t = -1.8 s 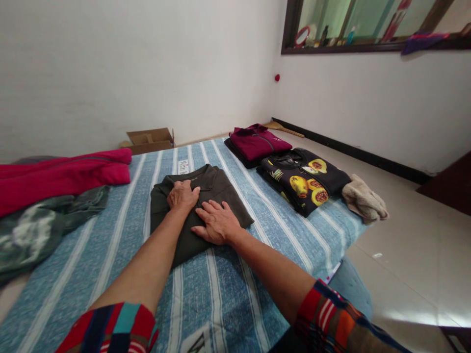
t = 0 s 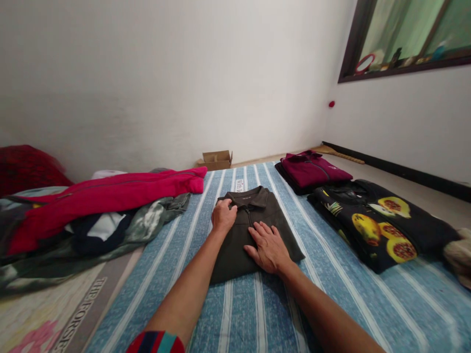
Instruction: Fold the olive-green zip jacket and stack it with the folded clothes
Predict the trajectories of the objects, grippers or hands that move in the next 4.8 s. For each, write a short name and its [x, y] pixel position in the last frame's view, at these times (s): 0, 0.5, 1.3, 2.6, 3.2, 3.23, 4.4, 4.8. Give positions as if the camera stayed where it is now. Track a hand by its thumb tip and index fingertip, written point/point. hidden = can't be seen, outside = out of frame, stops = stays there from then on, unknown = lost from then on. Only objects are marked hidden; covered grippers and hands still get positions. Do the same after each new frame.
olive-green zip jacket: [249, 227] [249, 227] [249, 227] [250, 235] [250, 234] [250, 234] [292, 220] [317, 212]
left hand: [234, 206]/[232, 201] [226, 222]/[222, 212] [238, 224]/[233, 214] [222, 220]/[219, 225] [224, 221]/[224, 215] [224, 221]/[224, 214] [261, 204]/[251, 190] [284, 198]/[272, 183]
right hand: [245, 246]/[248, 229] [245, 247]/[249, 230] [245, 249]/[248, 232] [275, 215]/[278, 217] [270, 213]/[269, 212] [270, 213]/[269, 212] [309, 195]/[298, 183] [333, 187]/[321, 175]

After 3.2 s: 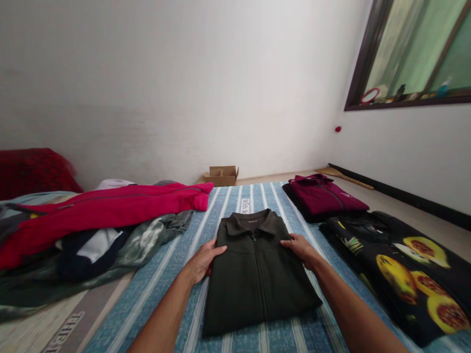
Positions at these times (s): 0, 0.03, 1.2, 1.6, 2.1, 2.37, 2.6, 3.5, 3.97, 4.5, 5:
olive-green zip jacket: [258, 268] [258, 267] [311, 257] [341, 251] [355, 230] [347, 194] [333, 177] [326, 193] [322, 194] [327, 193] [327, 193]
left hand: [230, 248]/[230, 239] [230, 248]/[230, 238] [275, 234]/[262, 215] [300, 229]/[286, 208] [316, 208]/[304, 190] [314, 179]/[307, 165] [309, 166]/[303, 155] [303, 188]/[299, 185] [309, 199]/[306, 192] [316, 226]/[312, 216] [297, 264]/[301, 268]
right hand: [281, 242]/[280, 240] [281, 242]/[280, 240] [329, 227]/[315, 211] [357, 221]/[341, 204] [369, 200]/[354, 187] [359, 172]/[350, 163] [346, 159]/[340, 153] [342, 183]/[345, 184] [315, 194]/[317, 188] [316, 195]/[319, 193] [293, 227]/[293, 226]

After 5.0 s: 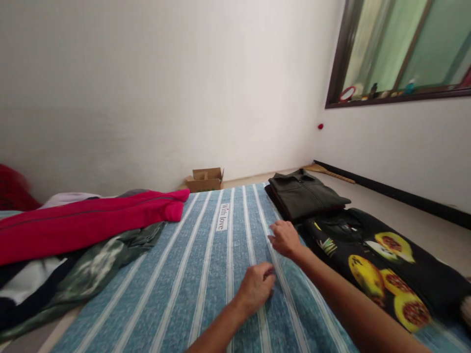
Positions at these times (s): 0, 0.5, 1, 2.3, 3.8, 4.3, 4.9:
left hand: [272, 278]/[277, 282] [249, 316]/[254, 326] [249, 318]/[256, 323] [248, 329]/[257, 332] [241, 326]/[247, 324] [221, 305]/[223, 305] [88, 259]/[82, 261]
right hand: [270, 236]/[271, 234] [249, 281]/[248, 276] [249, 283]/[247, 273] [251, 285]/[248, 273] [252, 288]/[251, 275] [253, 293]/[253, 278] [253, 295]/[255, 280]

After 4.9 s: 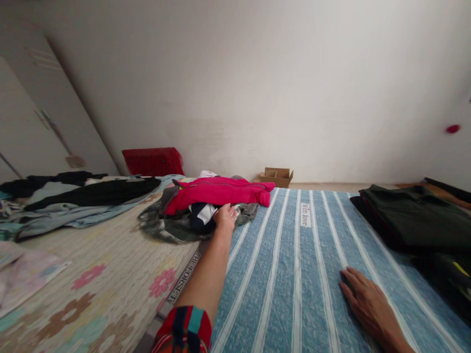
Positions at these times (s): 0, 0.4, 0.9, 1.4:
bright pink zip jacket: [219, 192] [219, 192] [219, 188] [250, 189]
left hand: [231, 204]/[228, 204] [220, 197]/[213, 199] [218, 185]/[217, 187] [276, 202]/[271, 207]

